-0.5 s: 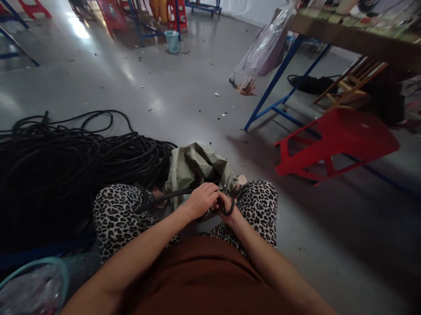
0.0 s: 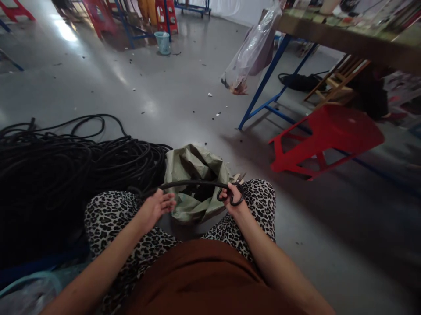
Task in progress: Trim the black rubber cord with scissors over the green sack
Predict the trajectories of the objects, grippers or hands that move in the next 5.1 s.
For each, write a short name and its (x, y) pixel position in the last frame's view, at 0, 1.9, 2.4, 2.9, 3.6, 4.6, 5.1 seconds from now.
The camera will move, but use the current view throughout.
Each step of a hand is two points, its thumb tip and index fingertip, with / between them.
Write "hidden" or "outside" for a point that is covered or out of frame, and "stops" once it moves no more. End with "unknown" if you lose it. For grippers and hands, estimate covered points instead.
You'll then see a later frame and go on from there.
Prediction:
black scissors: (234, 191) hidden hidden (233, 207) (208, 202) stops
black rubber cord: (191, 183) (153, 177) (154, 178) (152, 183) (150, 191) (150, 203) (151, 204)
left hand: (164, 190)/(169, 188) (187, 181)/(190, 177) (189, 183)/(194, 177) (187, 181)/(190, 178) (187, 185)/(186, 181) (191, 191)/(192, 187) (192, 193)/(193, 189)

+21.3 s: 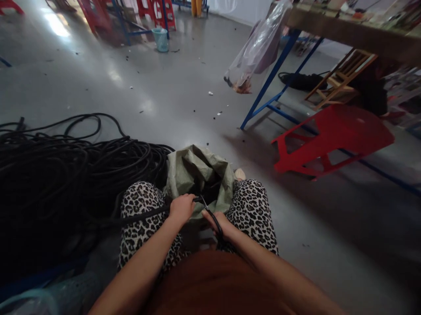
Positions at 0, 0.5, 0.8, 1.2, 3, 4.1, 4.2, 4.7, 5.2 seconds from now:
right hand: (202, 211)/(210, 224) (205, 207)/(205, 219) (203, 209)/(203, 220) (202, 208)/(202, 219) (201, 210)/(208, 222) (201, 210)/(202, 221) stops

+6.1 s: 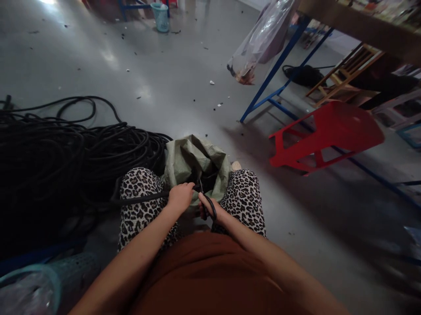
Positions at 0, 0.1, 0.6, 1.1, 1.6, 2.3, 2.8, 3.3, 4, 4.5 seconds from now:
right hand: (199, 193)/(198, 205) (199, 193)/(199, 206) (198, 195)/(202, 209) (196, 199)/(205, 210) (196, 200)/(205, 212) (197, 198)/(198, 209) stops

